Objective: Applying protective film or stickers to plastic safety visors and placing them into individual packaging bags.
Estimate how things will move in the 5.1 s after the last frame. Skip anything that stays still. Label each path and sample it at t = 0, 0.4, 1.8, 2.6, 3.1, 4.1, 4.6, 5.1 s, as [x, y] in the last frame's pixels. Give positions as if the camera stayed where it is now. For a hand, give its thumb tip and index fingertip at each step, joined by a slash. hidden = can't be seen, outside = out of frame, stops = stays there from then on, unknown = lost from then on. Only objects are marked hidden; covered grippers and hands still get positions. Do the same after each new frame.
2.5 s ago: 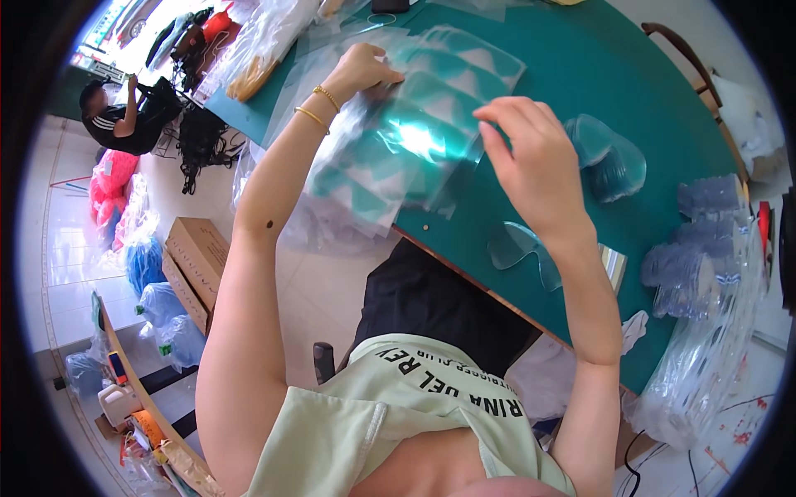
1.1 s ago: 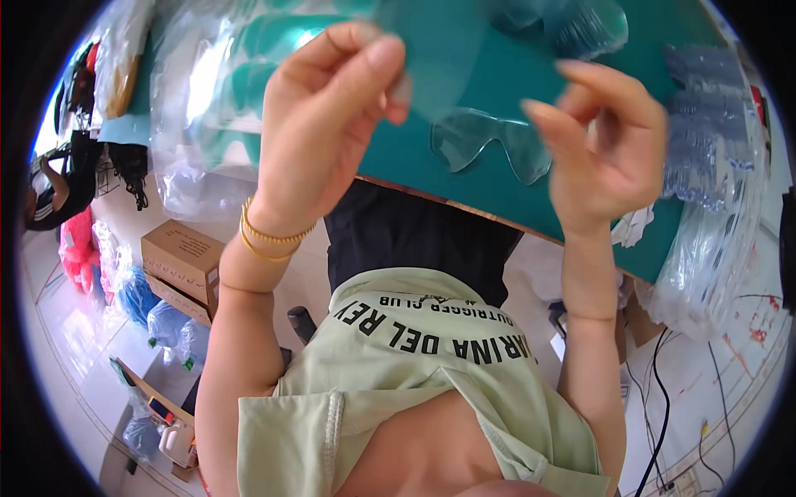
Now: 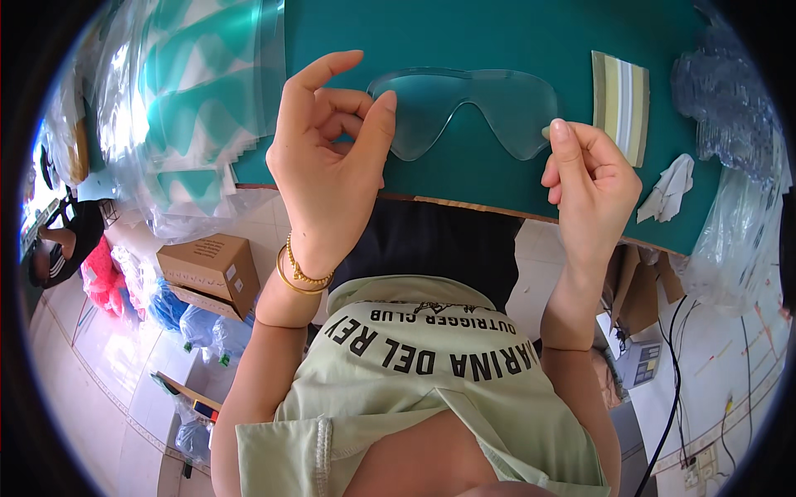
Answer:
green-tinted protective film: [465, 99] [466, 98] [467, 98] [446, 109] [397, 116] [406, 116] [479, 105] hidden
striped squeegee card: [621, 107] [621, 107] [622, 125] [538, 91] [440, 83] [467, 73] [636, 117] [636, 117]
left hand: [389, 101]/[357, 60] [389, 102]/[351, 60] [390, 101]/[355, 56] [400, 108]/[360, 31] [367, 124]/[342, 60] [321, 118]/[331, 81] [442, 95]/[446, 65] unknown
right hand: [556, 120]/[547, 133] [554, 118]/[545, 132] [630, 113]/[648, 106] [538, 81]/[575, 70] [451, 80]/[495, 63] [478, 65]/[510, 62] unknown

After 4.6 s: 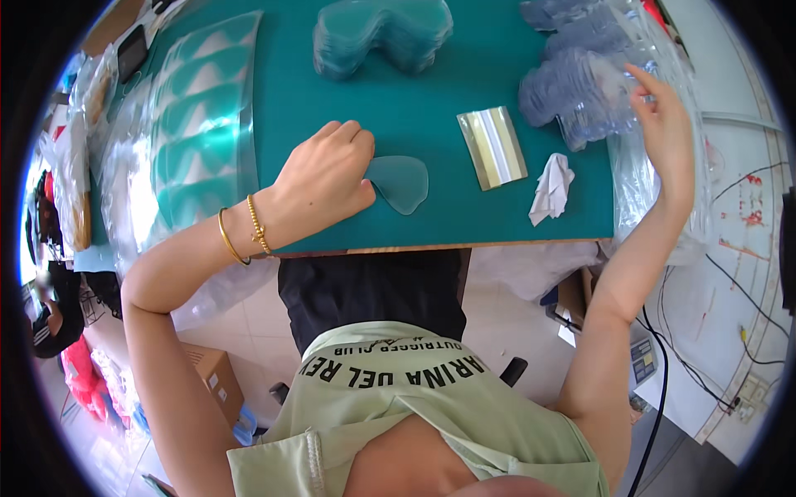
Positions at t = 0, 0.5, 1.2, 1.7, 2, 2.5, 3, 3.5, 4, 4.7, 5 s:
clear plastic visor: [383, 178] [396, 14] hidden hidden hidden hidden [332, 29] [332, 29] hidden hidden hidden
clear plastic visor: [609, 93] [608, 88] [385, 173] [393, 178] [396, 180] [378, 179] stops
green-tinted protective film: [383, 178] [396, 14] hidden hidden hidden hidden [332, 29] [332, 29] hidden hidden hidden
green-tinted protective film: hidden hidden hidden hidden hidden hidden [209, 155] [201, 174] [250, 97] [392, 195] [382, 185]
white wiping cloth: [551, 189] [551, 189] [549, 191] [335, 191] [326, 202] [474, 225] [558, 187] stops
clear film backing sheet: [203, 124] [203, 124] [203, 124] [203, 124] [203, 124] [203, 124] [203, 149] [176, 155] [208, 183] stops
left hand: [359, 177]/[359, 156] [395, 5]/outside [336, 191]/[329, 133] [345, 226]/[330, 171] [346, 226]/[333, 173] [344, 226]/[328, 170] [201, 185]/[158, 153] [186, 185]/[190, 172] [177, 203]/[158, 178] [332, 212]/[337, 192] [332, 196]/[319, 168]
right hand: [645, 94]/[641, 68] [649, 92]/[644, 61] [565, 159]/[566, 149] [351, 197]/[340, 187] [343, 212]/[335, 208] [481, 203]/[482, 199] [413, 128]/[400, 116] [177, 175]/[184, 162] [244, 81]/[245, 66] [458, 190]/[454, 197] [446, 187]/[444, 197]

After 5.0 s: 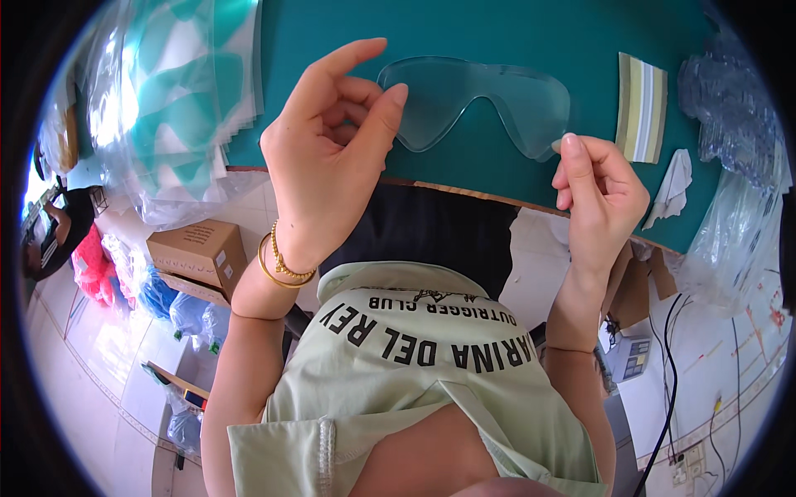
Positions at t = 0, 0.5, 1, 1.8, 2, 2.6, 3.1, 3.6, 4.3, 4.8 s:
clear plastic visor: [478, 89] [478, 89] [478, 89] [478, 89] [478, 89] [478, 89] [478, 89] [478, 89] [508, 43] hidden
clear plastic visor: hidden hidden hidden hidden hidden hidden hidden hidden [756, 125] [668, 131]
green-tinted protective film: [478, 97] [477, 91] [477, 91] [477, 87] [475, 86] [474, 93] [412, 98] [388, 102] [510, 44] hidden
striped squeegee card: [642, 108] [642, 108] [642, 108] [610, 112] [581, 104] [584, 104] [480, 70] [454, 99] [648, 130] [648, 130]
left hand: [398, 98]/[382, 51] [393, 97]/[372, 47] [395, 95]/[374, 44] [396, 96]/[374, 44] [400, 93]/[374, 39] [425, 95]/[405, 18] [383, 118]/[350, 48] [318, 119]/[321, 60] [464, 24]/outside unknown

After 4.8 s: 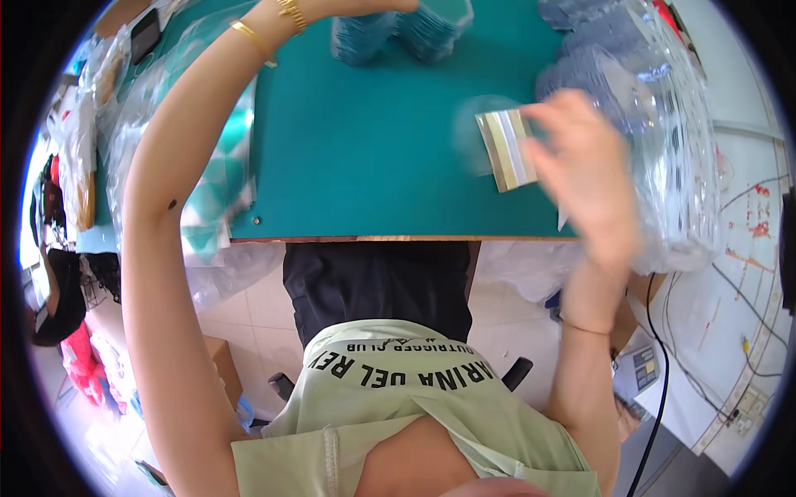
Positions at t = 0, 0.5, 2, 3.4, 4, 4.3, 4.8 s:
clear plastic visor: [417, 15] hidden [360, 11] [360, 11] hidden hidden hidden
clear plastic visor: [510, 134] [392, 170] stops
green-tinted protective film: [417, 15] hidden [360, 11] [360, 11] hidden hidden hidden
green-tinted protective film: hidden hidden hidden [209, 49] [363, 176] [398, 180] [392, 175]
white wiping cloth: [562, 219] [565, 183] [567, 201] stops
clear film backing sheet: [218, 143] [218, 143] [218, 143] [213, 127] [211, 164] stops
left hand: outside [342, 212]/[332, 149] [250, 180]/[238, 148] [166, 158]/[165, 148] [297, 193]/[300, 178] [341, 186]/[342, 174] [345, 178]/[331, 152]
right hand: [537, 143]/[531, 113] [570, 160]/[572, 150] [581, 172]/[586, 159] outside [434, 140]/[462, 121] [468, 174]/[469, 179] [451, 167]/[457, 181]

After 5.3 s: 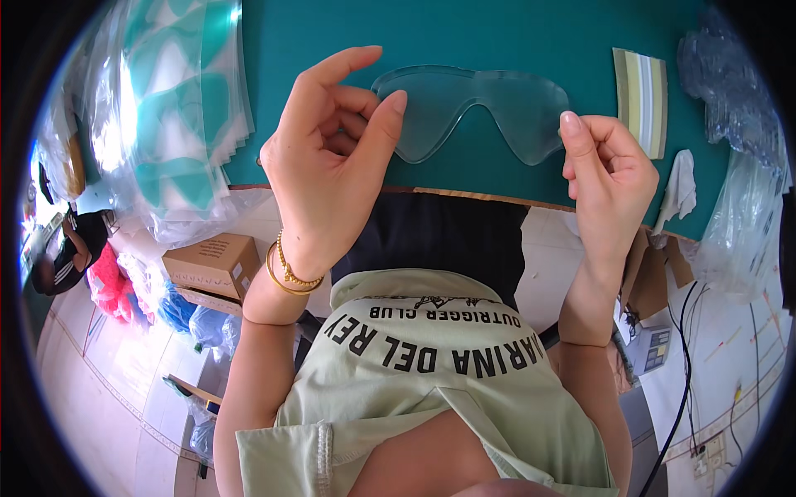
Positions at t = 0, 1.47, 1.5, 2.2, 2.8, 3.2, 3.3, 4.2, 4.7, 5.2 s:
clear plastic visor: [473, 96] [473, 96] [473, 96] [473, 96] [473, 96] [473, 96] [473, 96] [495, 99] hidden hidden
green-tinted protective film: [475, 99] [481, 111] [482, 111] [581, 191] [480, 107] [407, 121] [466, 111] [530, 124] hidden hidden
striped squeegee card: [642, 101] [598, 127] [606, 133] [592, 128] [586, 95] [480, 73] [555, 67] [661, 157] stops
left hand: [397, 101]/[372, 53] [397, 96]/[374, 52] [397, 96]/[374, 52] [492, 123]/outside [368, 114]/[334, 56] [372, 117]/[345, 56] [373, 117]/[347, 57] [450, 97]/[453, 56] unknown
right hand: [564, 114]/[563, 131] [585, 118]/[623, 113] [596, 125]/[631, 121] [592, 126]/[617, 126] [586, 85]/[593, 77] [506, 61]/[544, 64] [554, 48]/[579, 53] unknown

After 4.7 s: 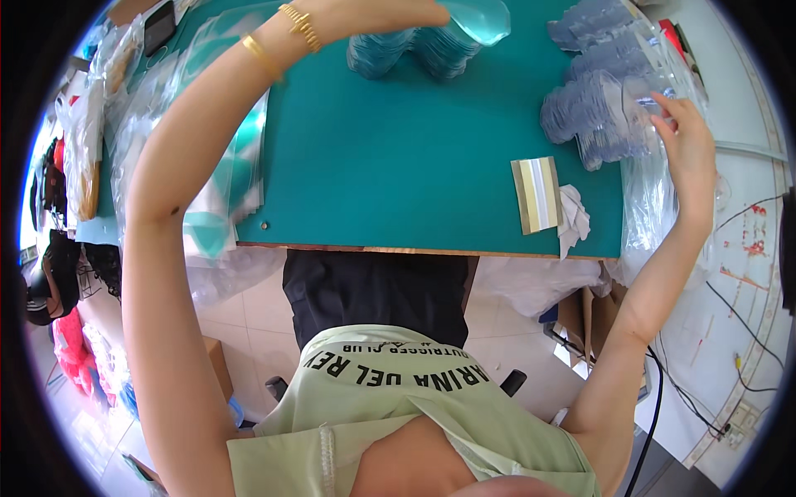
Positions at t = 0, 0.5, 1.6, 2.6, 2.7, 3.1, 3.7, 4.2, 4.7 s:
clear plastic visor: [450, 17] hidden hidden [278, 55] [278, 55] [278, 55] [278, 55] [278, 55] hidden
clear plastic visor: [628, 112] [394, 179] [402, 178] [386, 180] stops
green-tinted protective film: [450, 17] hidden hidden [278, 55] [278, 55] [278, 55] [278, 55] [278, 55] hidden
green-tinted protective film: hidden hidden hidden hidden hidden hidden [201, 240] [259, 119] [343, 251]
white wiping cloth: [573, 219] [573, 219] [346, 194] [518, 185] [530, 185] stops
clear film backing sheet: [224, 137] [224, 137] [224, 137] [214, 171] [210, 168] [164, 195] [127, 221] [127, 221] hidden
left hand: [430, 7]/outside [367, 117]/[369, 83] [352, 222]/[346, 169] [186, 246]/[158, 230] [184, 246]/[163, 233] [161, 249]/[158, 246] [175, 230]/[187, 224] [163, 240]/[149, 237] [284, 268]/[272, 252]
right hand: [656, 122]/[654, 96] [459, 174]/[461, 151] [362, 206]/[359, 200] [408, 122]/[398, 112] [311, 143]/[297, 135] [224, 226]/[198, 196] [185, 247]/[182, 215] [259, 71]/[266, 73] [400, 278]/[434, 196]

